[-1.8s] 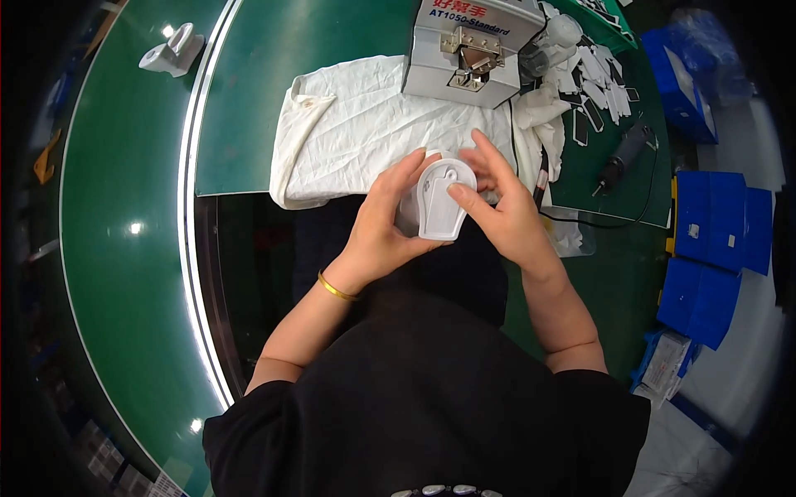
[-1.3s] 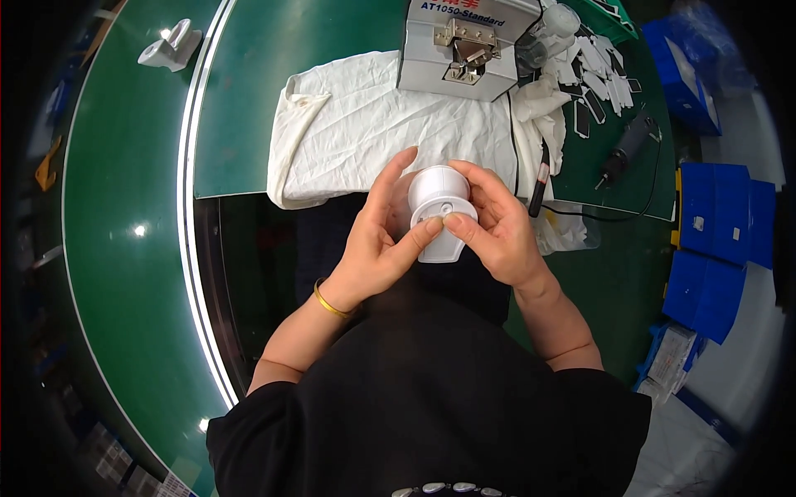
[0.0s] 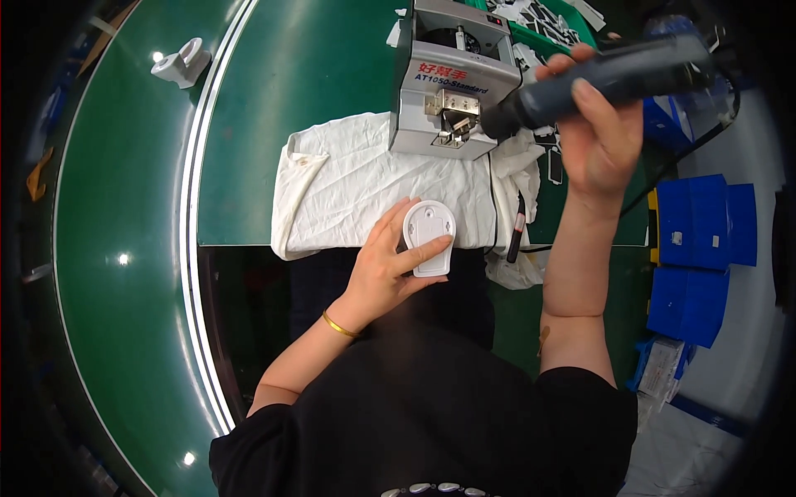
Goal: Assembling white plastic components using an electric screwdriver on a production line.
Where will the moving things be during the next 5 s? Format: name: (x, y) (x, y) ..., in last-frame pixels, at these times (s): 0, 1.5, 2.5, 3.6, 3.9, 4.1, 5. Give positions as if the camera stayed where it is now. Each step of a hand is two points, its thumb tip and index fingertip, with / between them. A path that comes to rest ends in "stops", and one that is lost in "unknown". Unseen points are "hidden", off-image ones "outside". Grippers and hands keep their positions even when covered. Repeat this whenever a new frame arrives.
white plastic toy toilet: (429, 236) (427, 238) (426, 238) (418, 224) (390, 232) (237, 178) (149, 168)
dark electric screwdriver: (597, 82) (567, 197) (546, 187) (602, 175) (590, 176) (593, 171) (609, 185)
left hand: (435, 280)/(451, 241) (441, 275)/(453, 238) (442, 275)/(453, 238) (404, 268)/(440, 246) (360, 242)/(365, 216) (240, 202)/(216, 180) (240, 199)/(208, 186)
right hand: (587, 96)/(600, 45) (502, 183)/(534, 101) (476, 173)/(499, 111) (597, 149)/(605, 150) (592, 156)/(595, 154) (602, 154)/(606, 154) (354, 240)/(349, 230)

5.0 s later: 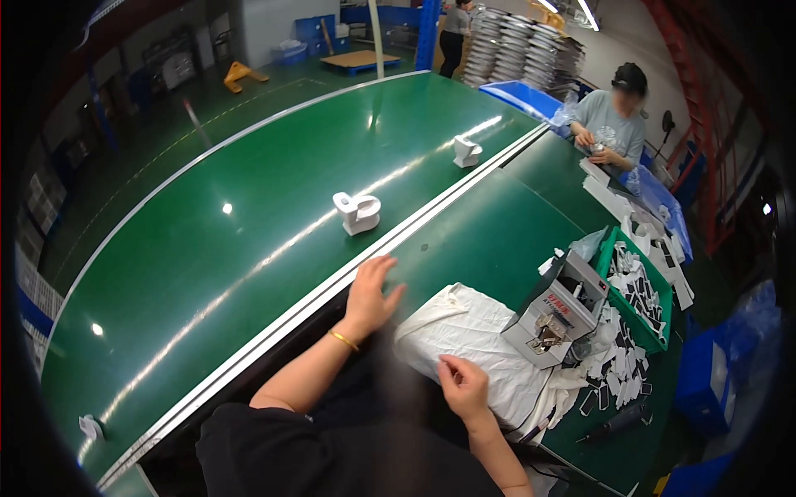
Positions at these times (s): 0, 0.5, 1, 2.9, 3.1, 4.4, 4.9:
left hand: (399, 286)/(392, 260) (422, 294)/(418, 277) (419, 295)/(417, 280) unknown

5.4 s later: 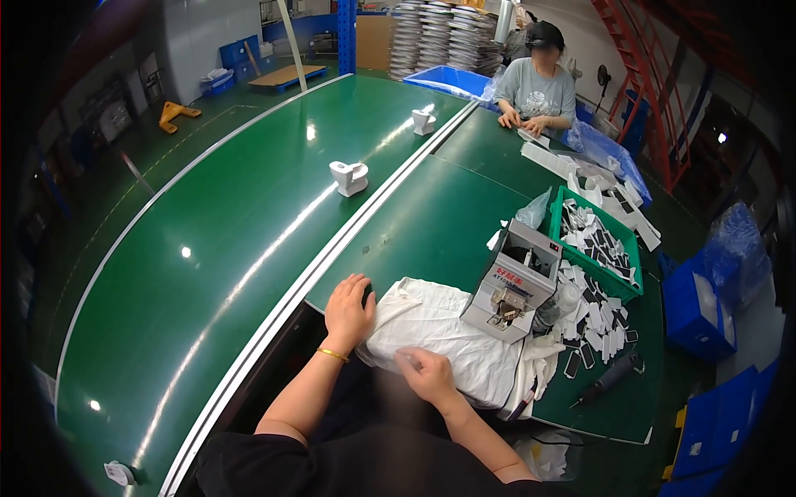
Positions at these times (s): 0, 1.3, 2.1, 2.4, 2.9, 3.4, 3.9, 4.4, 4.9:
white plastic toy toilet: (119, 473) (119, 473) (119, 464) (109, 455) (250, 413) (474, 377) (471, 380) (468, 384) (466, 388)
left hand: (371, 295)/(366, 281) (370, 293)/(365, 281) (127, 421)/(103, 425) (118, 439)/(102, 453) (281, 350)/(268, 299) (468, 416)/(479, 331) (456, 416)/(469, 334) (455, 414)/(472, 346) (457, 414)/(470, 349)

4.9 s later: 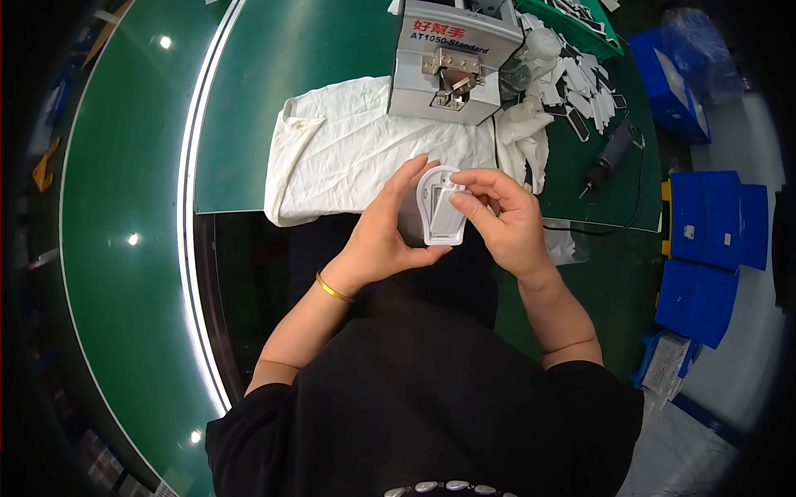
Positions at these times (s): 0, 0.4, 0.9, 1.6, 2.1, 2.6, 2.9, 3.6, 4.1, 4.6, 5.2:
white plastic toy toilet: (439, 206) (439, 206) (445, 221) (442, 221) (430, 201) (426, 201) (434, 202) stops
dark electric screwdriver: (612, 154) (612, 154) (612, 154) (612, 154) (614, 157) (630, 87) outside (557, 29) (552, 120) (533, 112) (538, 119)
white plastic battery cover: (449, 211) (447, 210) (447, 228) (440, 228) (429, 207) (427, 209) (432, 210) stops
left hand: (443, 250)/(421, 155) (443, 247)/(425, 155) (442, 264)/(429, 174) (453, 264)/(430, 167) (440, 246)/(416, 155) (438, 246)/(445, 184) (440, 246)/(453, 194) stops
right hand: (457, 201)/(454, 178) (456, 197)/(451, 175) (454, 210)/(457, 164) (463, 203)/(460, 168) (602, 139)/(615, 147) (649, 96)/(647, 56) (531, 13)/outside (535, 15)/outside (501, 114)/(533, 42) (478, 117)/(506, 52) (475, 121)/(502, 56)

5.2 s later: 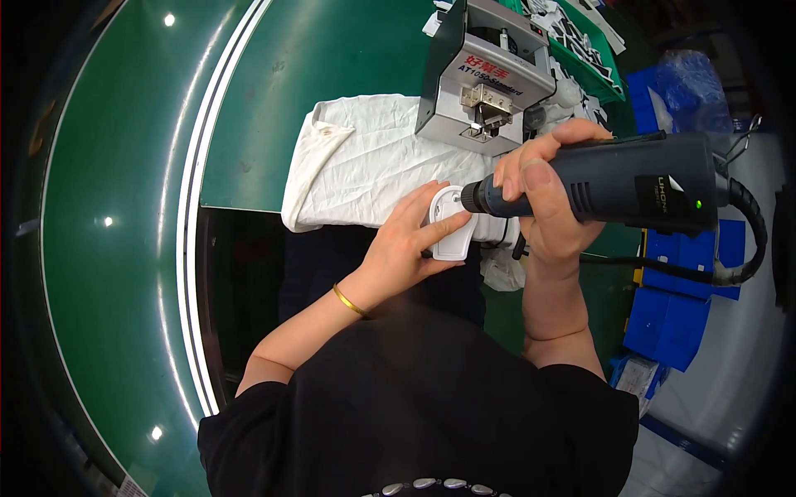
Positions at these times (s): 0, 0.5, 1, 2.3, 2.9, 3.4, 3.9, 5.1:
white plastic toy toilet: (450, 224) (450, 214) (413, 197) (164, 94) (201, 7) stops
dark electric screwdriver: (597, 184) (615, 179) (589, 180) (602, 187) stops
left hand: (451, 262)/(469, 216) (436, 254)/(473, 241) (370, 209)/(386, 185) (168, 96)/(154, 102) (192, 99)/(145, 104) (349, 131)/(340, 103) (349, 127)/(340, 104) unknown
right hand: (530, 165)/(559, 114) (612, 154)/(624, 154) (593, 163)/(603, 169) (413, 188)/(415, 176) stops

